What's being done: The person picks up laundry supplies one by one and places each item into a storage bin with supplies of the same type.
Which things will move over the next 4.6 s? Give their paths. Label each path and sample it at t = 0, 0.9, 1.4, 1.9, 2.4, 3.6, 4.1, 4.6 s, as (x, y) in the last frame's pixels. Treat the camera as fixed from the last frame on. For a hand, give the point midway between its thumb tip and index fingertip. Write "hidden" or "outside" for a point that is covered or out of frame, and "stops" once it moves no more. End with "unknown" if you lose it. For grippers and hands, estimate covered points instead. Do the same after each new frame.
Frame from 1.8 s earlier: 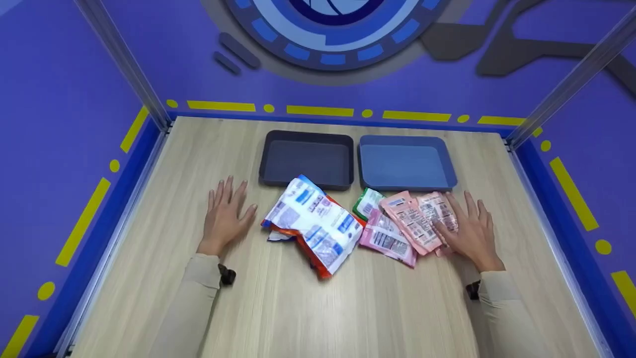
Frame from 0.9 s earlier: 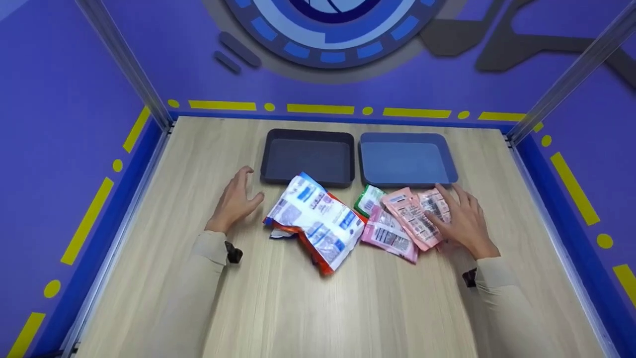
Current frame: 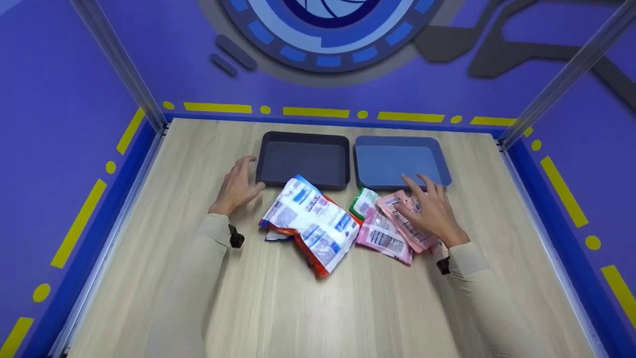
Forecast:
left hand: (263, 174) (269, 167) (274, 163) (273, 161) (275, 163) (279, 171) unknown
right hand: (402, 196) (374, 194) (358, 198) (347, 202) (337, 207) (311, 222) (305, 229) (307, 229)

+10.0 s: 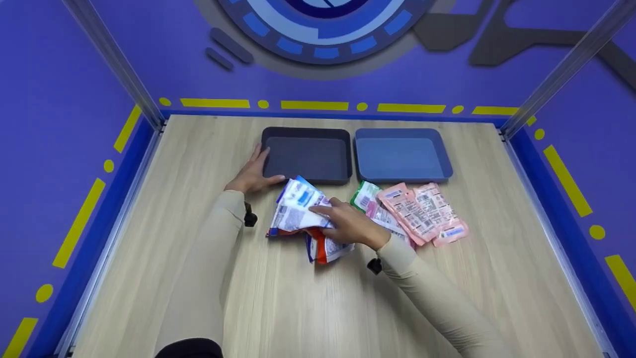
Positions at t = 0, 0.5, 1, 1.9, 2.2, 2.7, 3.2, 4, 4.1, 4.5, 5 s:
white detergent bag with red edge: (315, 219) (317, 218) (317, 216) (320, 210) (321, 208) (324, 201) (326, 193) (327, 178) (327, 177) (325, 169) (326, 158)
right hand: (320, 223) (321, 222) (322, 221) (325, 213) (327, 211) (330, 205) (333, 197) (334, 183) (334, 181) (333, 173) (332, 162)

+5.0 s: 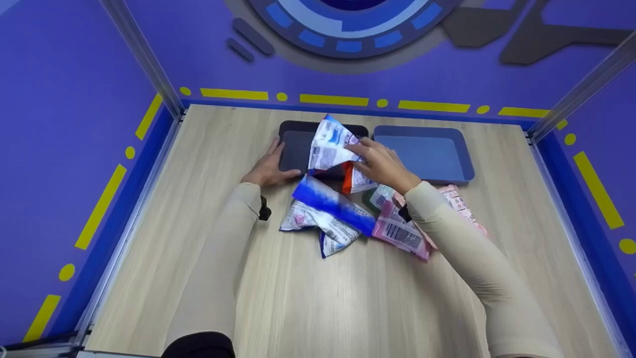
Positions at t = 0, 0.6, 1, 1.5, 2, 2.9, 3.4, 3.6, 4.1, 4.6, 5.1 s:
white detergent bag with red edge: (344, 155) (338, 146) (336, 145) (334, 143) (331, 144) (327, 145) stops
right hand: (350, 160) (343, 150) (342, 148) (340, 147) (338, 148) (336, 148) (333, 153) (335, 155) (334, 160) stops

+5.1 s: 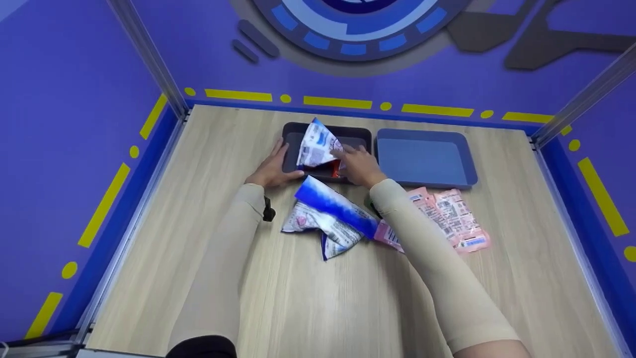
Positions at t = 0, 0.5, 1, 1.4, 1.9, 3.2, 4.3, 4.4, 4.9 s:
right hand: (337, 166) (337, 166) (338, 166) (338, 166) (338, 166) (325, 176) (318, 201) (318, 203) (316, 212)

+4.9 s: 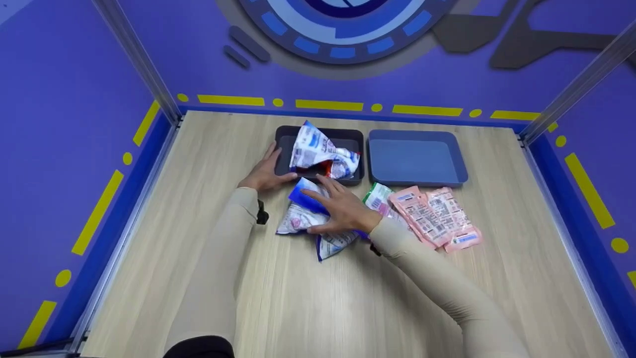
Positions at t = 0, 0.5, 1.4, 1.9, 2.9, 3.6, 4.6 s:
right hand: (310, 213) (309, 222) stops

